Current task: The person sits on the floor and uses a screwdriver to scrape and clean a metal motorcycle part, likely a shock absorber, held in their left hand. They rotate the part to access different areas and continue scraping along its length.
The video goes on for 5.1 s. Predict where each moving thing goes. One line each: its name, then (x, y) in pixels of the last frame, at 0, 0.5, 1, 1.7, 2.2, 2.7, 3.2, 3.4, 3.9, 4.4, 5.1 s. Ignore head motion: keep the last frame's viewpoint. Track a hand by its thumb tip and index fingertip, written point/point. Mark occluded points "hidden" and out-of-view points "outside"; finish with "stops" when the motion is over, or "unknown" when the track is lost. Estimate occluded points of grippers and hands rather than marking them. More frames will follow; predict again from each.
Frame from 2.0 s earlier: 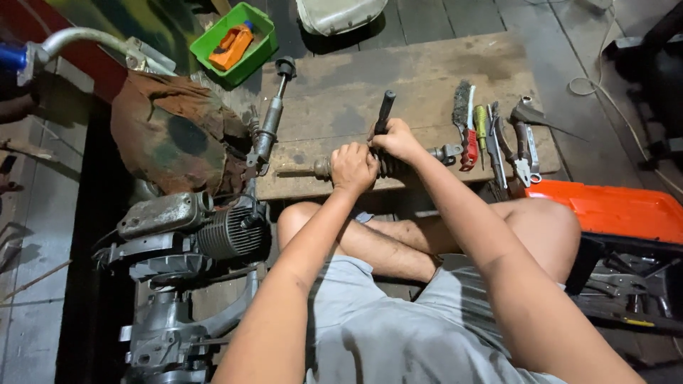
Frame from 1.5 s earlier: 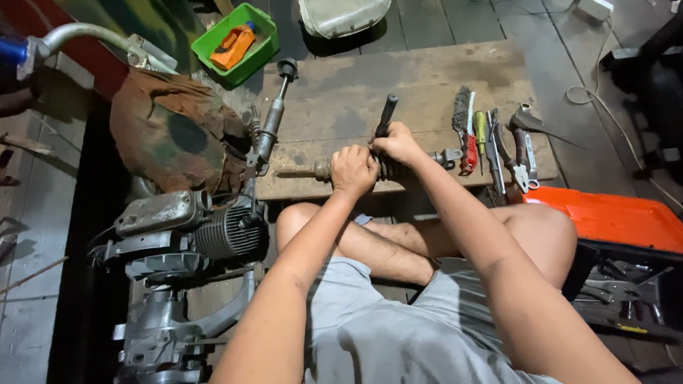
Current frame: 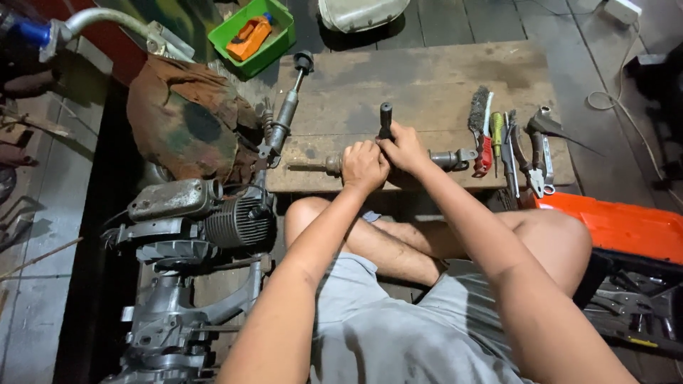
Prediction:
black-handled screwdriver: (385, 128) (397, 119) (393, 119) (400, 120) (399, 117) (400, 117) (395, 124) (402, 118) (419, 112) (405, 112) (400, 115)
right hand: (381, 141)/(386, 142) (385, 132)/(393, 135) (382, 134)/(390, 134) (387, 131)/(394, 136) (384, 130)/(393, 135) (385, 130)/(393, 135) (384, 136)/(390, 138) (388, 131)/(394, 138) (402, 120)/(405, 125) (394, 128)/(400, 129) (392, 130)/(397, 133)

